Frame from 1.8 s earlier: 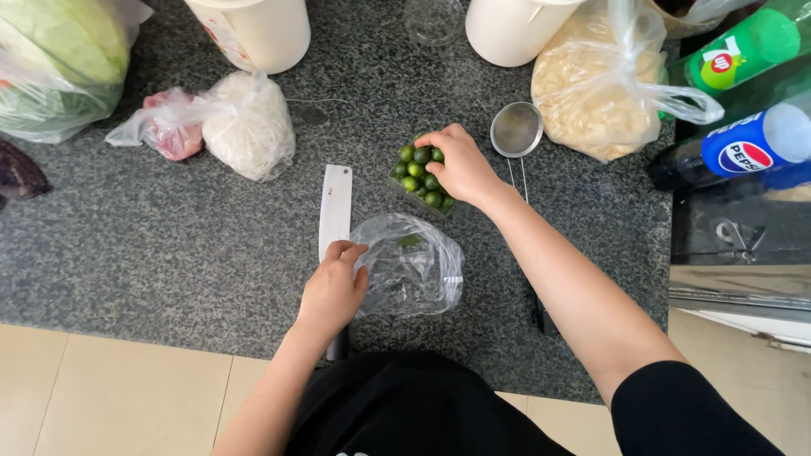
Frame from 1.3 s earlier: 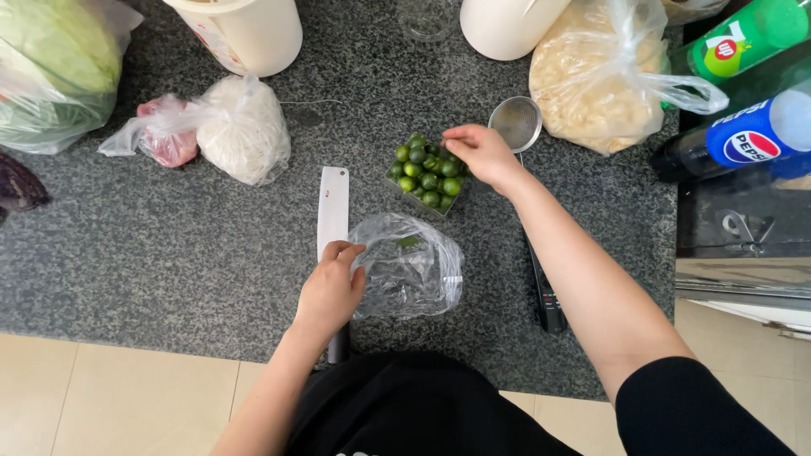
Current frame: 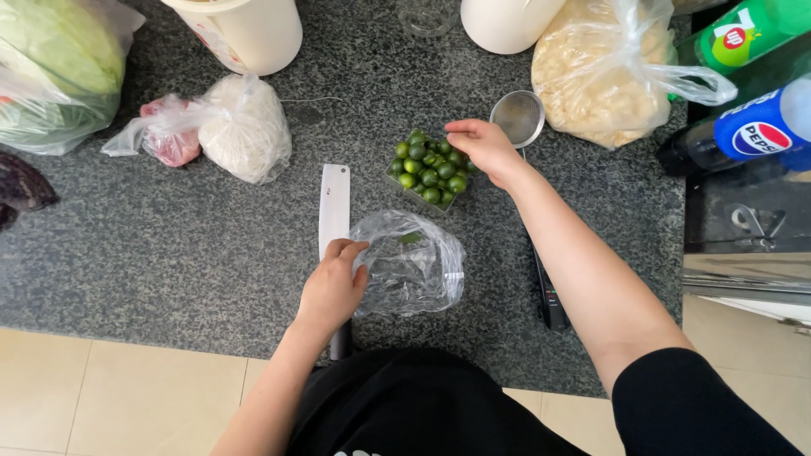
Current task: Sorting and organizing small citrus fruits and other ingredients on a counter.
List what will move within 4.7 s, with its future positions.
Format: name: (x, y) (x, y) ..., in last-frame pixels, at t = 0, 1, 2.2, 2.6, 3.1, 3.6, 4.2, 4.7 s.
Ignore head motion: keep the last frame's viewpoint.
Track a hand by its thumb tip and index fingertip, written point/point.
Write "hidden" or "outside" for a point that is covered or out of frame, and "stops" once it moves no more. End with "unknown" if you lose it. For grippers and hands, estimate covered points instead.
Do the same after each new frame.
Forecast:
empty clear plastic bag: (407, 262) (406, 263) (408, 265) (410, 264) (409, 266) (395, 261) (375, 262) (409, 268)
small green lime: hidden hidden (517, 237) (515, 240) (464, 279) (479, 251) (446, 167) (450, 167)
small green lime: hidden hidden (476, 241) (476, 241) hidden hidden hidden (439, 171)
left hand: (362, 270)/(363, 244) (362, 273)/(364, 246) (363, 274)/(366, 248) (365, 272)/(371, 244) (385, 273)/(388, 246) (421, 273)/(436, 256) (438, 280)/(446, 270) (430, 185)/(422, 166)
right hand: (450, 136)/(445, 128) (445, 143)/(443, 138) (475, 137)/(462, 133) (513, 248)/(508, 230) (455, 292)/(450, 268) (459, 265)/(467, 251) (429, 175)/(444, 156) (477, 164)/(476, 155)

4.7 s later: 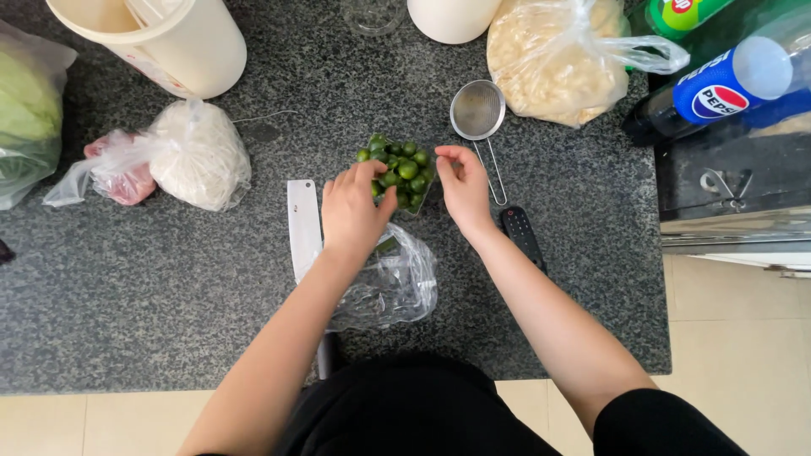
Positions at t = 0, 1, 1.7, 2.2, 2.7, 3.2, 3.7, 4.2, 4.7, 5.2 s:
empty clear plastic bag: (384, 281) (384, 281) (384, 281) (382, 274) (351, 436) outside outside outside (433, 330) hidden
small green lime: (376, 187) (423, 139) hidden hidden hidden hidden hidden hidden hidden hidden
left hand: (391, 190)/(379, 172) (414, 147)/(414, 138) (402, 140)/(407, 131) (332, 297)/(295, 282) (339, 386)/(331, 350) outside outside outside outside unknown
right hand: (438, 159)/(437, 151) (446, 169)/(441, 162) (448, 172)/(445, 166) (418, 289)/(432, 249) (363, 428)/(343, 427) outside outside outside (443, 341)/(446, 334) outside

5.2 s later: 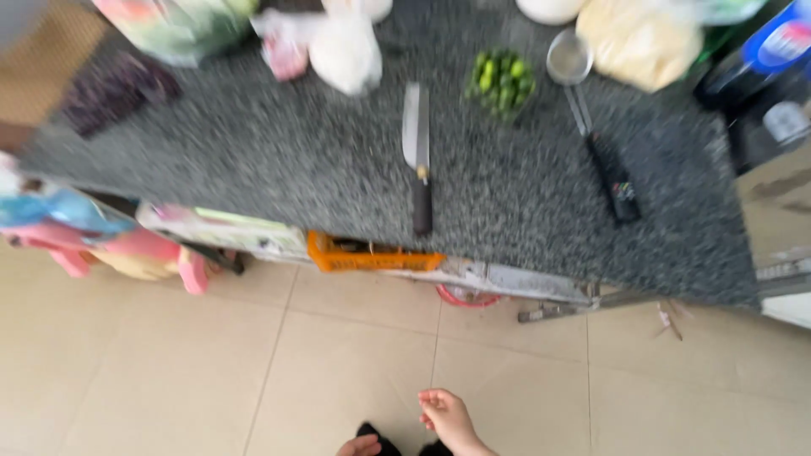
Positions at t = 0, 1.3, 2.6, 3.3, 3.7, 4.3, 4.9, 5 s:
plastic bag of white noodles: (346, 53) (346, 53) (351, 139) (346, 134) (338, 123) (340, 134) (332, 130) (331, 135)
right hand: (425, 399)/(420, 396) (375, 73)/(376, 72) (381, 139)/(386, 135) (401, 127)/(408, 117) (376, 100)/(367, 71) (374, 143)/(385, 132) (331, 119)/(329, 131) (336, 110)/(335, 121)

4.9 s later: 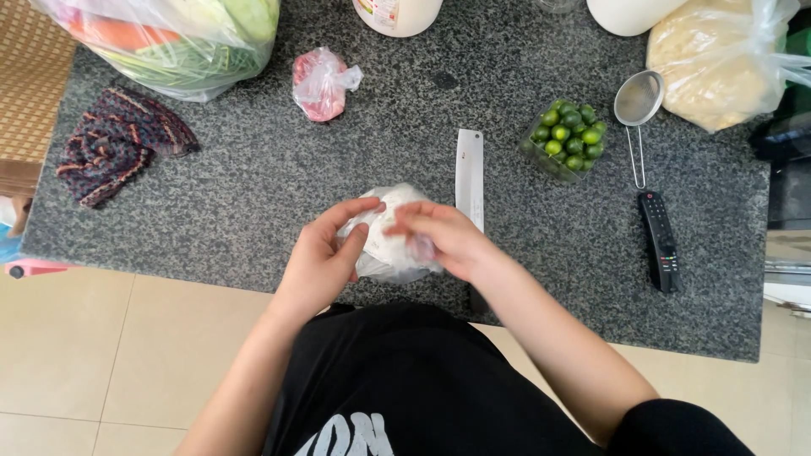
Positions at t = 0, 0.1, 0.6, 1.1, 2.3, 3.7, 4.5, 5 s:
plastic bag of white noodles: (395, 233) (392, 233) (397, 233) (401, 231) (365, 242) (775, 197) stops
plain white plastic tub: (632, 15) (632, 15) (632, 15) (632, 15) (632, 15) (632, 15) outside outside
left hand: (366, 229)/(379, 205) (365, 231)/(378, 204) (358, 245)/(364, 195) (297, 244)/(286, 237) (431, 249)/(454, 225) (531, 270)/(529, 244) (485, 195)/(479, 170) (320, 173)/(257, 144)
right hand: (396, 226)/(390, 229) (398, 204)/(394, 209) (423, 253)/(419, 251) (463, 271)/(476, 252) (403, 275)/(426, 202) (659, 169)/(677, 158) outside outside

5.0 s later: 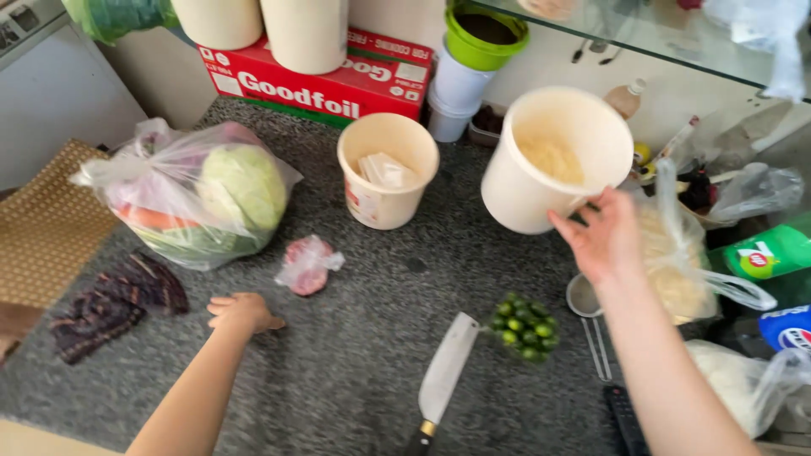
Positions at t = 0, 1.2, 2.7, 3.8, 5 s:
plain white plastic tub: (554, 161) (359, 39) hidden hidden hidden
black remote control: (626, 424) (626, 424) (606, 430) outside outside
small metal strainer: (584, 296) (584, 296) (584, 296) (582, 289) (542, 300)
left hand: (286, 325)/(237, 295) (263, 321)/(209, 270) (502, 355)/(497, 357) (509, 340)/(502, 341) (505, 341)/(501, 339)
right hand: (603, 187)/(586, 187) (389, 143)/(381, 132) outside/(642, 442) (592, 355)/(597, 349) (588, 361)/(591, 351)

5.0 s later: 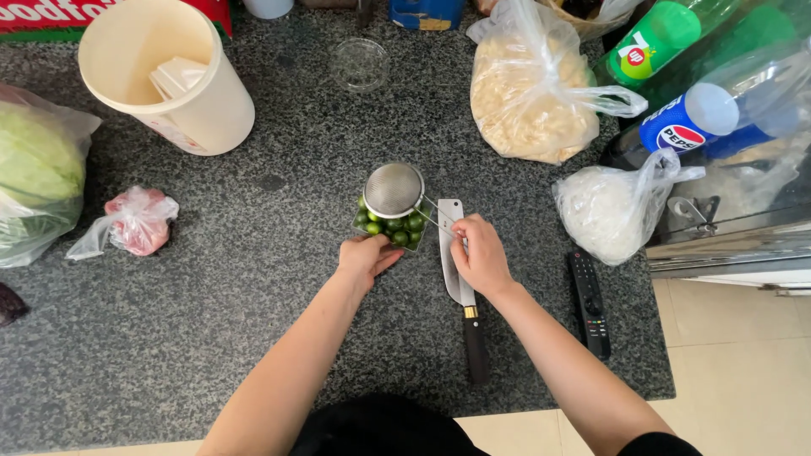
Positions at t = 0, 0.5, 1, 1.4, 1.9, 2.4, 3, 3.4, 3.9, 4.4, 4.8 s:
clear square container of small green limes: (390, 220) (391, 220) (375, 206) (340, 173) (313, 139) (281, 82) (279, 52) (295, 20) stops
small metal strainer: (394, 190) (391, 195) (371, 190) (340, 159) (313, 124) (279, 67) (274, 33) outside stops
small green lime: hidden hidden hidden hidden hidden hidden (242, 85) (266, 82) (295, 79) (285, 44) (293, 47)
left hand: (385, 237)/(386, 235) (383, 236)/(386, 235) (374, 222)/(377, 221) (341, 193)/(344, 192) (318, 162)/(320, 162) (285, 106)/(286, 112) (281, 74)/(283, 79) (290, 71)/(285, 63) (289, 80)/(282, 59) (289, 38)/(268, 34) (264, 26)/(252, 18)
right hand: (455, 238)/(456, 228) (437, 251)/(446, 225) (429, 229)/(423, 216) (388, 199)/(383, 173) (355, 153)/(359, 120) (419, 158)/(440, 135) (407, 164)/(438, 130) (408, 165)/(439, 132) stops

